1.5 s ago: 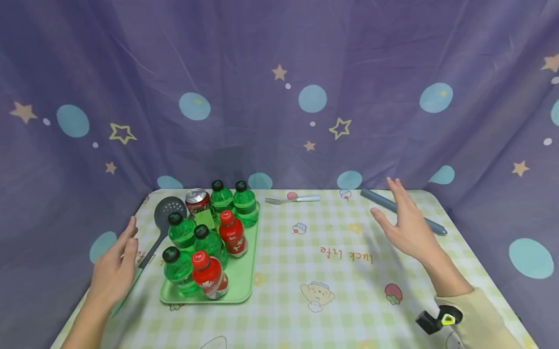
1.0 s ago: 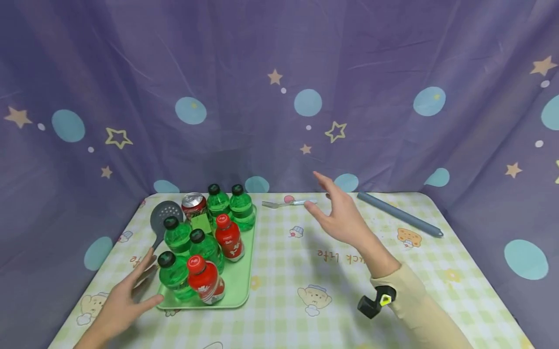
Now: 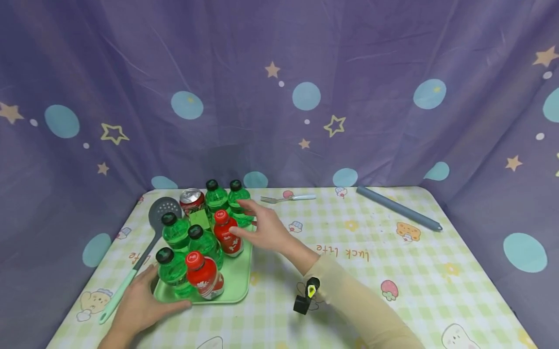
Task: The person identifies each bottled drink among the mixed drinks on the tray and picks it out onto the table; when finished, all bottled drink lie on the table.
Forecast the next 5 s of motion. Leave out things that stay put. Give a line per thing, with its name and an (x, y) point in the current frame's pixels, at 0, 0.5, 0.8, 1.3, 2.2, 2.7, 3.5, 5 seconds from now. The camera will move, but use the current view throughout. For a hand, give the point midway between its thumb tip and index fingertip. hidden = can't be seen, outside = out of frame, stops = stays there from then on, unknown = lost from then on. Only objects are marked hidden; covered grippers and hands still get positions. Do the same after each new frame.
red drink bottle: (227, 234) (227, 232) (230, 231) (250, 213) (283, 197) (287, 198) (286, 197) (277, 193)
right hand: (227, 214) (216, 226) (219, 226) (239, 209) (274, 192) (278, 193) (278, 194) (237, 169)

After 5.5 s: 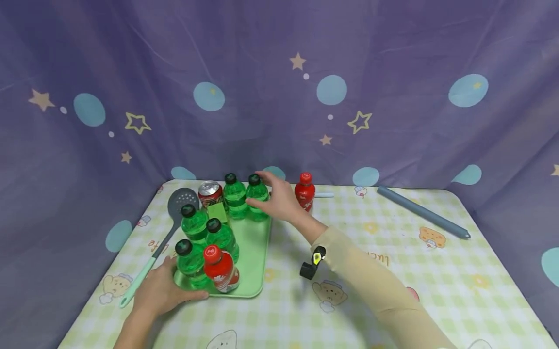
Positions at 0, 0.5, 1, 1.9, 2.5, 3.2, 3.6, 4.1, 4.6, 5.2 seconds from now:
green bottle with black cap: (258, 198) (258, 198) (262, 190) (316, 157) (338, 167) (338, 181) (337, 189) (335, 193) stops
right hand: (245, 186) (248, 191) (253, 183) (309, 150) (332, 159) (333, 173) (332, 179) (330, 184) (328, 187) (328, 189)

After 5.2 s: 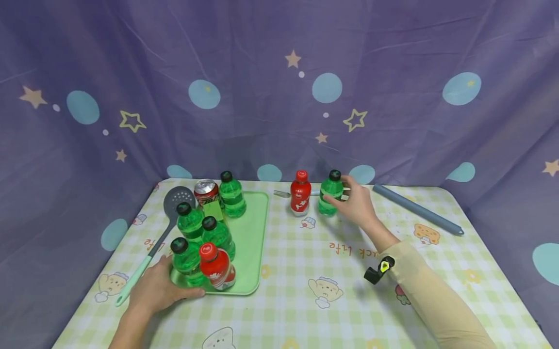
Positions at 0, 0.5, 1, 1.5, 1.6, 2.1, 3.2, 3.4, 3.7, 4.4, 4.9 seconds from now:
red drink bottle: (217, 268) (217, 268) (217, 268) (217, 268) (217, 268) (217, 268) (215, 266) (215, 266) (215, 266) (227, 253) (255, 225)
right hand: (324, 187) (323, 180) (305, 165) (260, 192) (251, 201) (222, 233) (205, 261) (202, 263) (203, 264) (215, 250) (244, 222)

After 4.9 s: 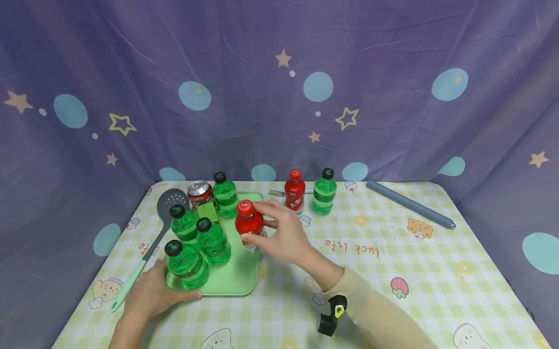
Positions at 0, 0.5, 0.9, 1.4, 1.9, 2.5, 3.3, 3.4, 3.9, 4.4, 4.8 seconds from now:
red drink bottle: (250, 225) (291, 207) (321, 200) (346, 195) (353, 195) (352, 192) (353, 191) (353, 191) (355, 191) stops
right hand: (239, 222) (279, 203) (311, 195) (337, 189) (346, 187) (346, 184) (347, 184) (347, 184) (347, 184) (348, 165) (319, 157)

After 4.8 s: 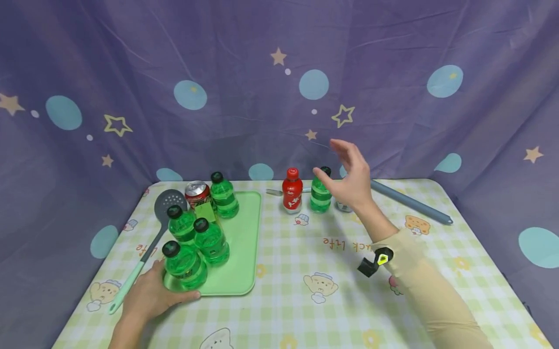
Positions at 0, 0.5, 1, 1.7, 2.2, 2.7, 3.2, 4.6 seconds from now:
green bottle with black cap: (211, 241) (211, 241) (211, 241) (211, 241) (209, 241) (209, 240) (215, 238) (332, 157)
right hand: (316, 156) (260, 177) (225, 207) (207, 231) (202, 236) (200, 236) (207, 232) (325, 152)

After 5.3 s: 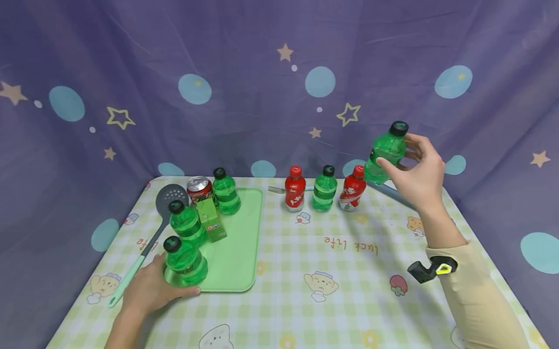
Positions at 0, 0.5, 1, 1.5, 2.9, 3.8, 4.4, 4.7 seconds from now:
green bottle with black cap: (386, 154) (396, 167) (386, 184) (380, 192) (381, 189) (377, 193) stops
right hand: (383, 147) (396, 159) (385, 178) (379, 186) (380, 182) (335, 131) (265, 137) (241, 149)

